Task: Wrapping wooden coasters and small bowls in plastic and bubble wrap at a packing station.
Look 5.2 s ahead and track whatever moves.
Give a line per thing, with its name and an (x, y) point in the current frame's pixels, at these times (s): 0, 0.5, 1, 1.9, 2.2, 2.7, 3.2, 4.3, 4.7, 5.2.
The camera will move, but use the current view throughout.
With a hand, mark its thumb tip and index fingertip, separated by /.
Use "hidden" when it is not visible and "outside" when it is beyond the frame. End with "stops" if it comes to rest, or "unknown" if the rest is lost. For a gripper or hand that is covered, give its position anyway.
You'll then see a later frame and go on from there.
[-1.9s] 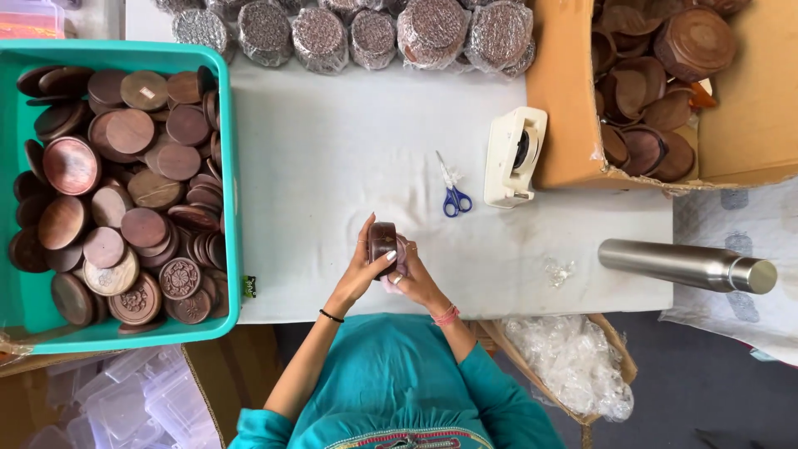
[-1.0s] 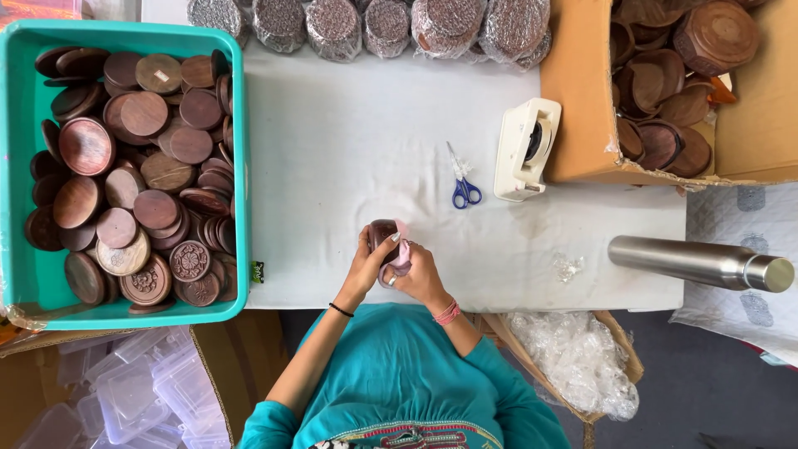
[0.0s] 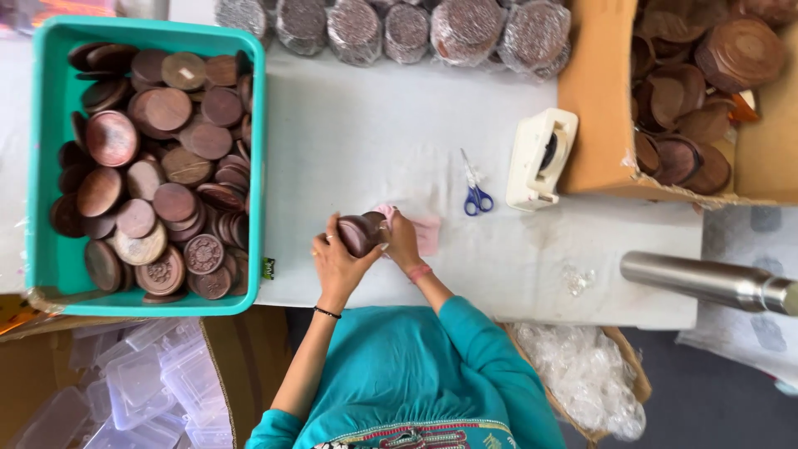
dark wooden bowl-shaped coaster holder: (355, 234) (308, 233) (379, 238) (393, 209) (406, 210) (416, 205) (408, 210) (406, 206) (428, 220) (411, 225)
pink cloth: (416, 232) (359, 216) (372, 215) (401, 214) (416, 226) (418, 230) (430, 202) (440, 203) (462, 215) (427, 203)
left hand: (382, 248)/(333, 216) (335, 234)/(281, 222) (368, 229)/(369, 209) (385, 191)/(406, 189) (402, 194)/(416, 189) (416, 200)/(417, 175) (409, 199)/(395, 194) (399, 192)/(411, 194) (399, 207)/(413, 205) (400, 205)/(423, 204)
right hand: (381, 222)/(377, 215) (348, 249)/(335, 243) (390, 238)/(382, 224) (408, 225)/(400, 217) (419, 224)/(415, 218) (419, 226)/(415, 214) (427, 200)/(431, 190) (446, 197)/(445, 187) (469, 191)/(456, 192) (426, 199)/(418, 193)

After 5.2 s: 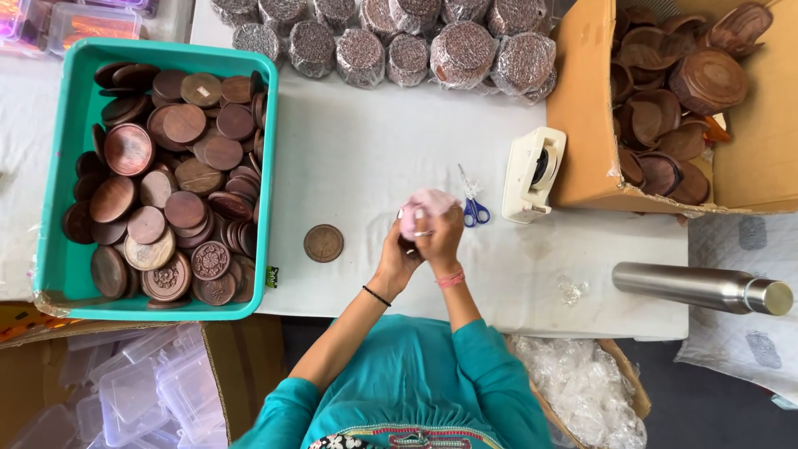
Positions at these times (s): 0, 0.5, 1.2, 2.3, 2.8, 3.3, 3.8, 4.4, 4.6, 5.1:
dark wooden bowl-shaped coaster holder: (409, 234) (407, 224) (407, 198) (398, 224) (381, 230) (388, 224) (391, 219) (382, 215) (381, 212) (397, 226)
pink cloth: (424, 211) (420, 203) (423, 203) (417, 215) (398, 221) (403, 231) (410, 232) (406, 245) (446, 213) (423, 217)
left hand: (398, 215)/(419, 215) (396, 214)/(423, 217) (396, 206)/(414, 202) (377, 202)/(402, 211) (360, 208)/(396, 208) (366, 211)/(404, 210) (368, 211)/(408, 208) (347, 203)/(380, 194) (342, 201)/(380, 189) (369, 203)/(400, 201)
right hand: (422, 206)/(415, 202) (419, 213)/(418, 195) (405, 219)/(417, 192) (436, 207)/(425, 204) (392, 224)/(393, 208) (423, 213)/(417, 235) (430, 214)/(420, 219) (416, 235)/(415, 228) (449, 214)/(453, 200) (423, 220)/(424, 208)

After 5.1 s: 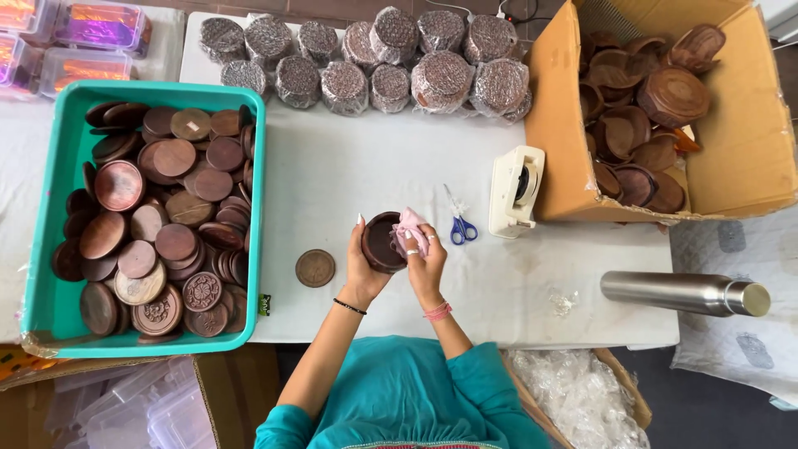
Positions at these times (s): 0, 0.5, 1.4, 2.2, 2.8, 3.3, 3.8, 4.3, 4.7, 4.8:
dark wooden bowl-shaped coaster holder: (387, 242) (389, 254) (388, 233) (387, 224) (397, 218) (391, 223) (390, 226) (422, 216) stops
pink cloth: (411, 232) (411, 228) (403, 221) (415, 216) (420, 217) (400, 216) (384, 235) (427, 230) (412, 259) (409, 257)
round brown wooden coaster: (315, 268) (315, 268) (315, 268) (315, 268) (315, 268) (315, 268) (315, 268) (329, 258) (343, 260) (378, 254)
left hand: (359, 221)/(388, 217) (370, 221)/(394, 227) (377, 205)/(385, 210) (368, 195)/(384, 202) (378, 194)/(396, 190) (382, 214)/(382, 193) (353, 215)/(366, 218) (345, 266)/(309, 233) (343, 256)/(333, 247) (366, 246)/(355, 247)
right hand: (412, 235)/(413, 224) (420, 226)/(408, 217) (398, 243)/(390, 224) (373, 243)/(390, 224) (387, 233)/(399, 227) (392, 239)/(388, 207) (382, 246)/(382, 223) (416, 235)/(427, 221) (405, 255)/(414, 244) (400, 254)/(409, 243)

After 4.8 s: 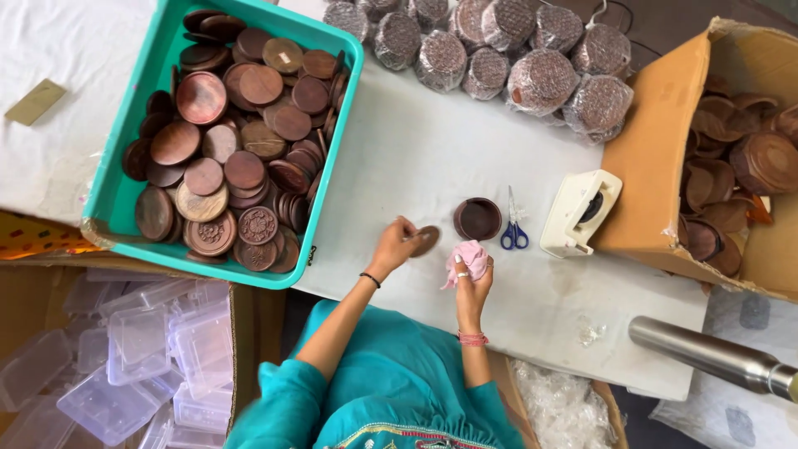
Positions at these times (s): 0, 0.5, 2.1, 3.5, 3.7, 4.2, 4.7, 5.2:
pink cloth: (466, 262) (455, 275) (438, 283) stops
plain reddish-brown wooden coaster: hidden hidden hidden (291, 163) (300, 190) (292, 231) stops
right hand: (460, 257)/(470, 248) (472, 255)/(454, 254) (445, 263)/(439, 261) stops

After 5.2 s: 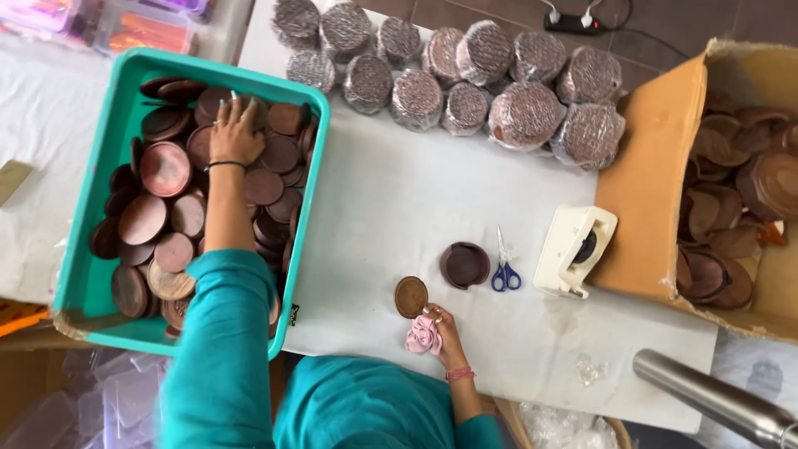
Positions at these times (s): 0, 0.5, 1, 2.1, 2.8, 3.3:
olive-brown wooden coaster with sticker: (249, 112) (272, 150) (392, 284) (410, 298) stops
left hand: (257, 133)/(253, 97) (251, 154)/(258, 154) (375, 266)/(376, 276) (286, 184)/(277, 169) (252, 129)/(218, 120) (245, 142)/(228, 137)

